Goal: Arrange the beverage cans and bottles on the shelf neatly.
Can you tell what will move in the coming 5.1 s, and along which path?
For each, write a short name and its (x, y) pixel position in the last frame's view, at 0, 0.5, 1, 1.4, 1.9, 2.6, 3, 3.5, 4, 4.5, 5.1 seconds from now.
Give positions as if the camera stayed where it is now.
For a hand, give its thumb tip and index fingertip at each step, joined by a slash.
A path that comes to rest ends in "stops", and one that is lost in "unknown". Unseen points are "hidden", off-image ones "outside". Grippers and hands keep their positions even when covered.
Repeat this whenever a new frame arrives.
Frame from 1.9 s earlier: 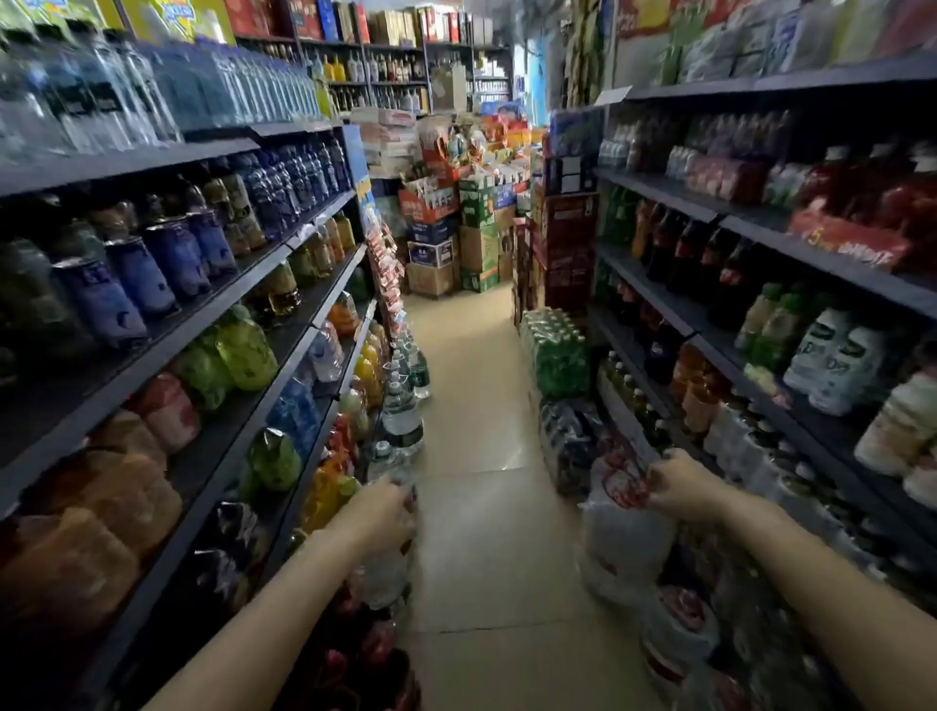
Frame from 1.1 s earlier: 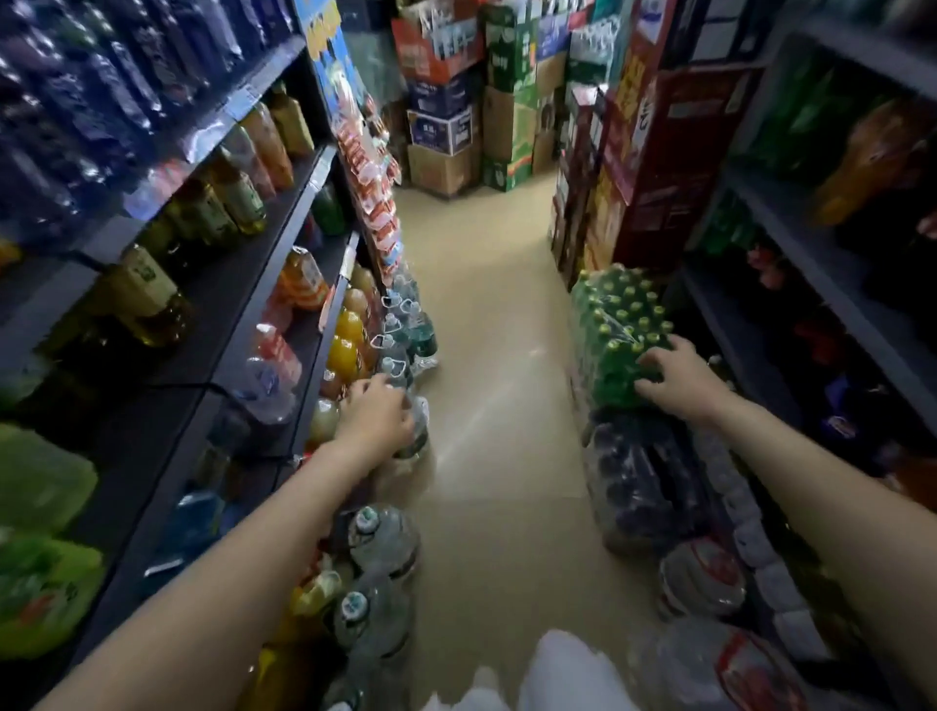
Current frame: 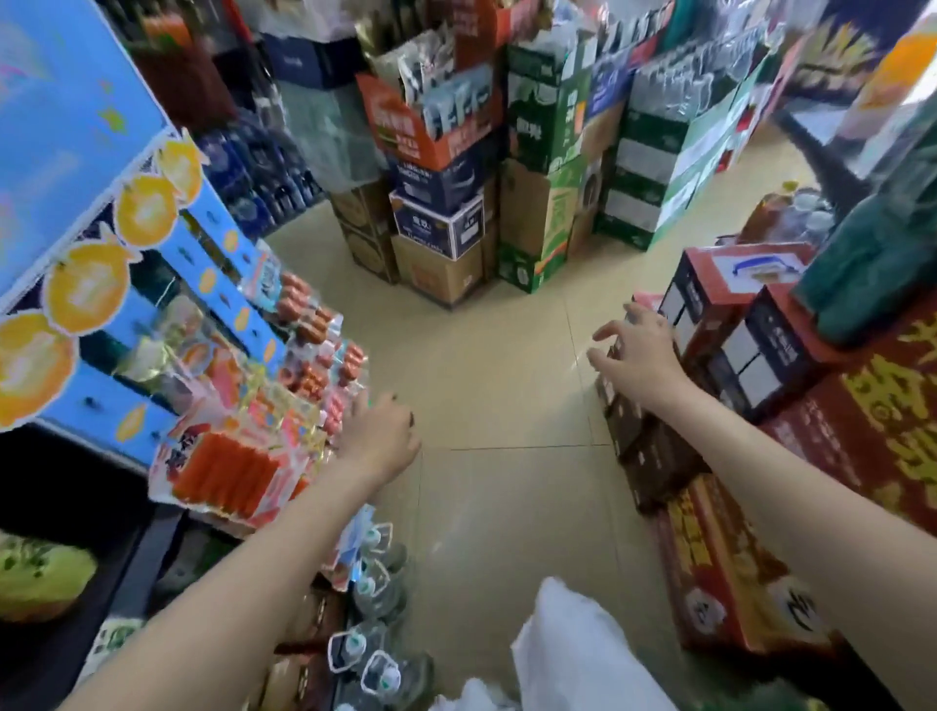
short green beer can: hidden hidden hidden hidden outside outside outside outside outside (11, 259) (85, 412)
left hand: (411, 425)/(405, 417) (386, 237)/(381, 234) (281, 147)/(281, 151) (149, 171)/(145, 182) outside outside outside outside outside (139, 230)/(118, 237) (161, 322)/(151, 336)
right hand: (589, 347)/(595, 336) (467, 175)/(465, 177) (328, 95)/(326, 99) (153, 101)/(158, 108) outside outside outside outside outside (14, 200)/outside (85, 359)/(54, 370)

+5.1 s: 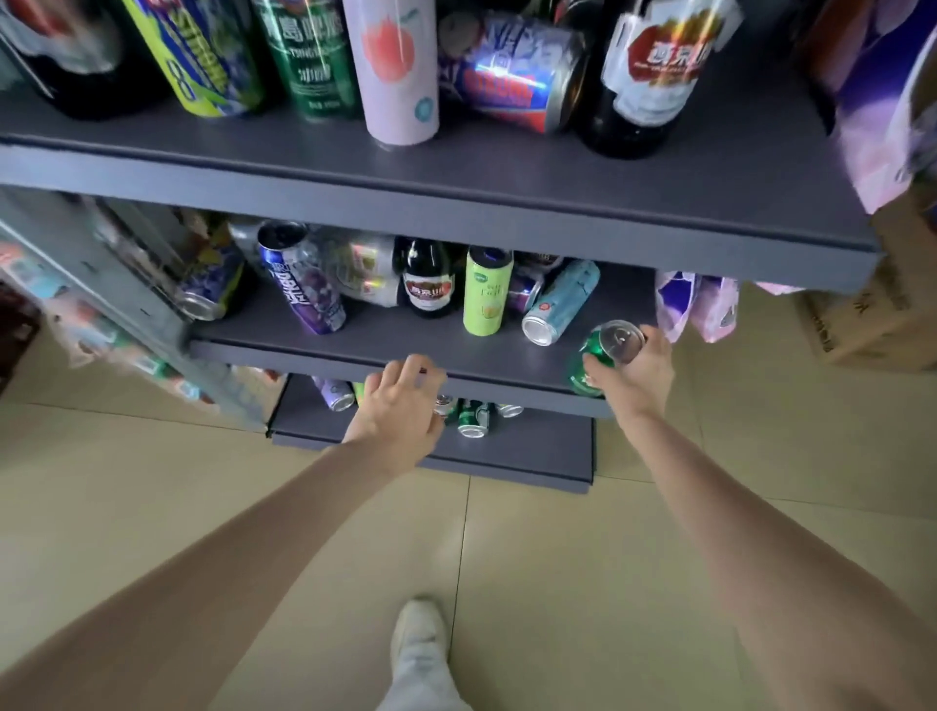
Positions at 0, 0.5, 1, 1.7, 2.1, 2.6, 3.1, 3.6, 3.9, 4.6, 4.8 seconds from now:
short green beer can: (606, 356) (592, 362) (598, 343) (584, 333) stops
dark beer bottle with orange cap: (654, 73) (654, 73) (654, 73) (654, 73) (654, 73) (674, 29) (693, 200) (452, 456) (423, 433) (419, 413) (423, 406)
left hand: (434, 401)/(441, 360) (391, 428)/(406, 386) (407, 415)/(406, 358) (286, 350)/(286, 281) (316, 122)/outside (289, 136)/(317, 47) (277, 284)/(294, 216) (294, 451)/(314, 401) (343, 452)/(359, 409) (404, 389)/(401, 356) (404, 385)/(399, 352)
right hand: (585, 352)/(629, 331) (571, 379)/(613, 338) (574, 347)/(619, 323) (582, 343)/(596, 275) (644, 42)/outside outside (576, 268)/(710, 127) (420, 501)/(444, 437) (401, 462)/(421, 422) (399, 434)/(426, 396) (404, 425)/(431, 390)

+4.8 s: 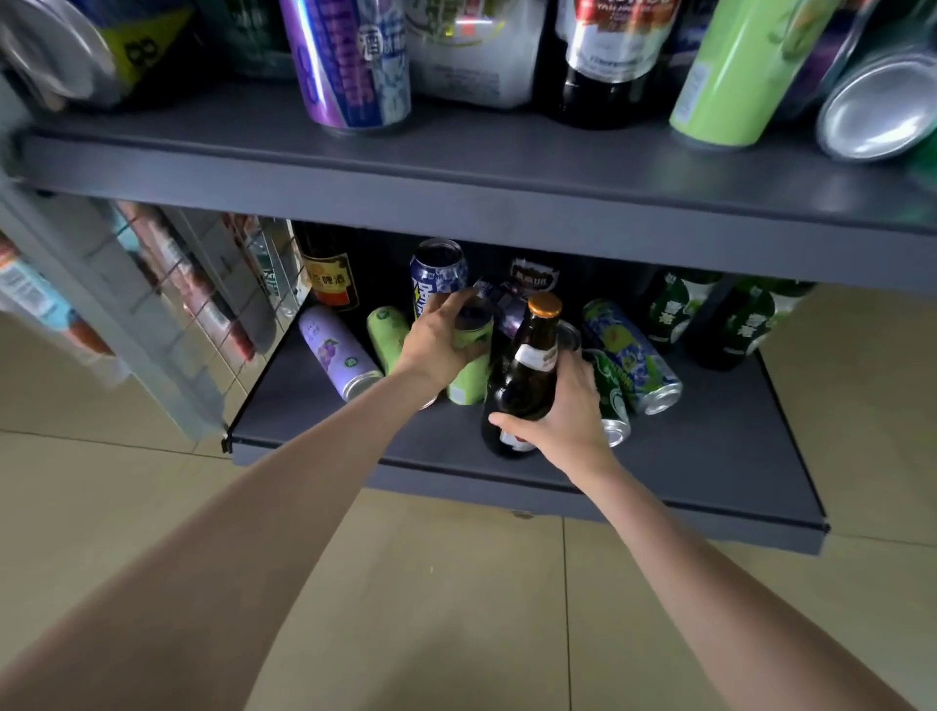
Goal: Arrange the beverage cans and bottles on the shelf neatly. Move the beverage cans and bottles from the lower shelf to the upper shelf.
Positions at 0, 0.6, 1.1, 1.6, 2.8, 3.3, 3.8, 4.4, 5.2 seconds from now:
slim lavender RIO can: (340, 353) (340, 353) (311, 359) (278, 360) hidden hidden hidden hidden hidden
left hand: (485, 343)/(476, 286) (452, 357)/(416, 289) (346, 414)/(342, 368) (291, 407)/(245, 365) unknown
right hand: (490, 415)/(536, 351) (483, 397)/(537, 333) (390, 394)/(398, 353) (346, 402)/(370, 342) unknown

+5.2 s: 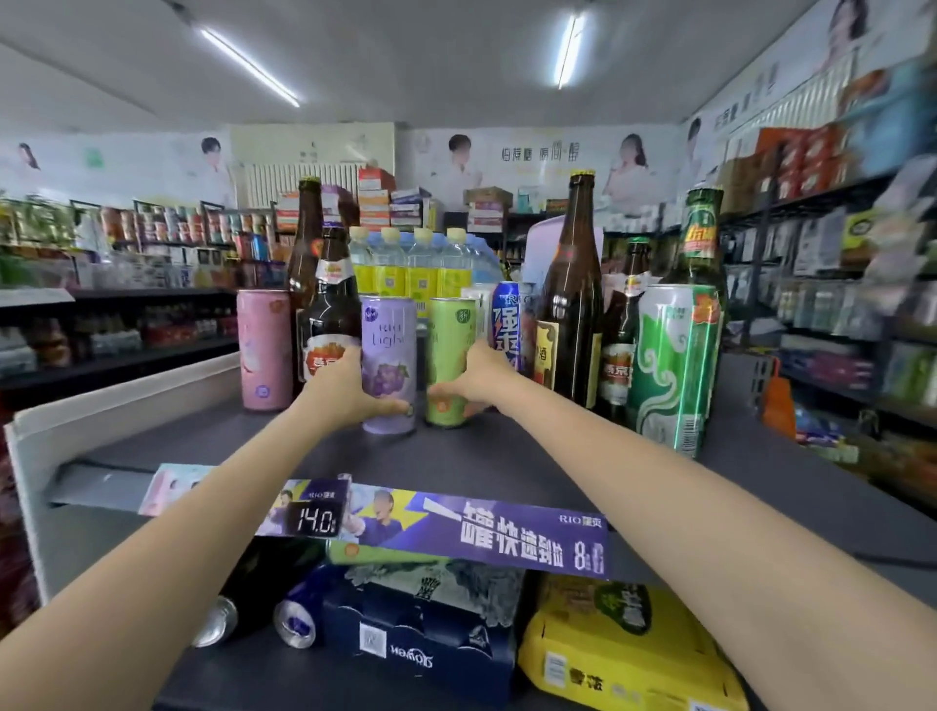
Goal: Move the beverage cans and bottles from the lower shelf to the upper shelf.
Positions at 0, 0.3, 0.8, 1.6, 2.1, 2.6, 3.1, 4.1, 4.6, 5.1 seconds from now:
slim lavender RIO can: (388, 364) (391, 365) (398, 359) (403, 350) stops
slim lime-green RIO can: (451, 361) (434, 351) stops
tall green and white beer can: (676, 369) (676, 369) (676, 369) (669, 375) (663, 622) outside outside outside stops
left hand: (408, 406)/(368, 362) (408, 408)/(367, 361) (415, 378)/(370, 353) (482, 377)/(476, 344) (476, 684)/(500, 654) outside outside outside outside outside
right hand: (425, 393)/(469, 356) (422, 382)/(461, 348) (489, 371)/(488, 326) (629, 358)/(686, 281) (623, 627)/(685, 433) outside outside outside outside outside

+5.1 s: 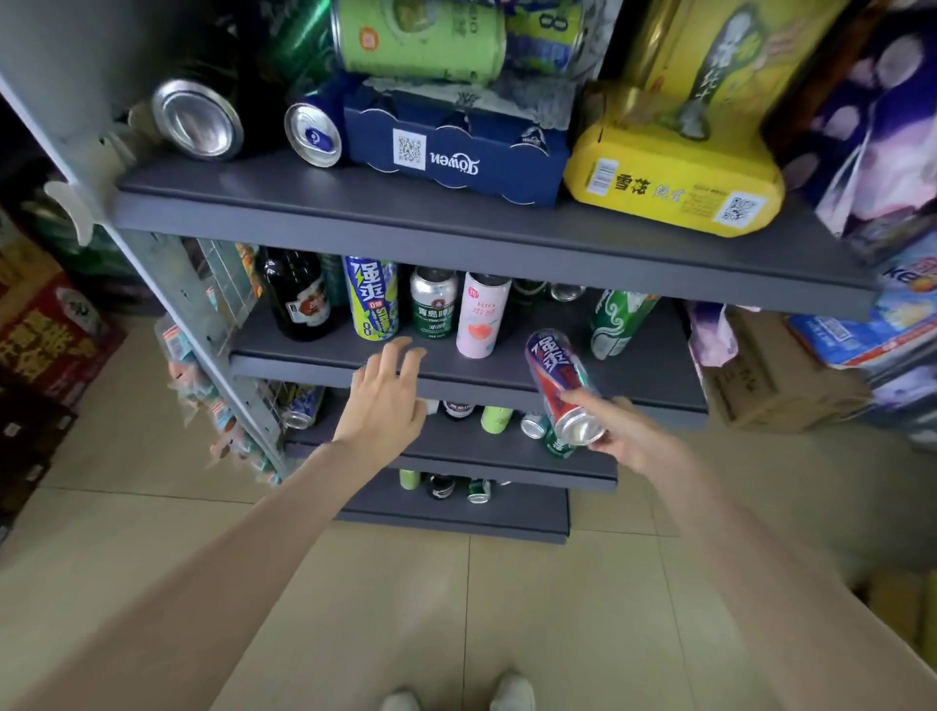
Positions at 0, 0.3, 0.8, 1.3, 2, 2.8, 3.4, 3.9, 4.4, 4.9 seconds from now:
tall blue and red cocktail can: (564, 387) (534, 422) hidden outside outside outside outside outside hidden hidden
tall brown beer bottle with yellow label: outside outside outside outside outside outside hidden hidden (246, 338) (350, 503)
left hand: (407, 399)/(413, 352) (401, 388)/(418, 339) outside outside outside outside outside outside (183, 385)/(195, 339) (293, 511)/(298, 487)
right hand: (557, 396)/(572, 407) (532, 467)/(517, 448) (850, 173)/outside outside outside outside outside unknown

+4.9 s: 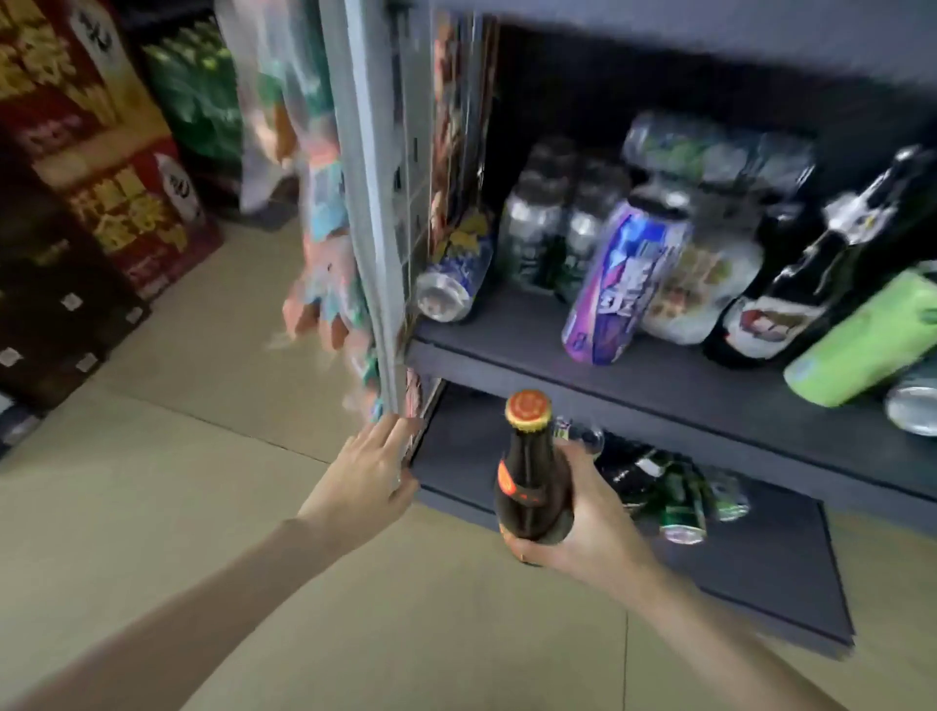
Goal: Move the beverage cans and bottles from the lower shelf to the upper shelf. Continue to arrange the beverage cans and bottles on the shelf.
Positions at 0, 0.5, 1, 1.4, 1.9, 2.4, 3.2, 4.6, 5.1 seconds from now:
tall brown beer bottle with yellow label: (531, 476) (495, 484) (485, 434) (489, 419) (492, 414) (490, 406) (486, 404) stops
left hand: (409, 468)/(419, 428) (416, 492)/(423, 458) (439, 476)/(439, 440) (481, 467)/(464, 416) (500, 449)/(465, 412) (496, 453)/(472, 412) (495, 446)/(460, 419) (572, 479)/(544, 445) (576, 485)/(546, 446)
right hand: (505, 549)/(524, 449) (476, 492)/(504, 436) (471, 425)/(511, 380) (512, 485)/(531, 454) (519, 498)/(530, 464) (523, 493)/(530, 463) (541, 468)/(581, 460) (658, 512)/(702, 502) (716, 494)/(751, 487)

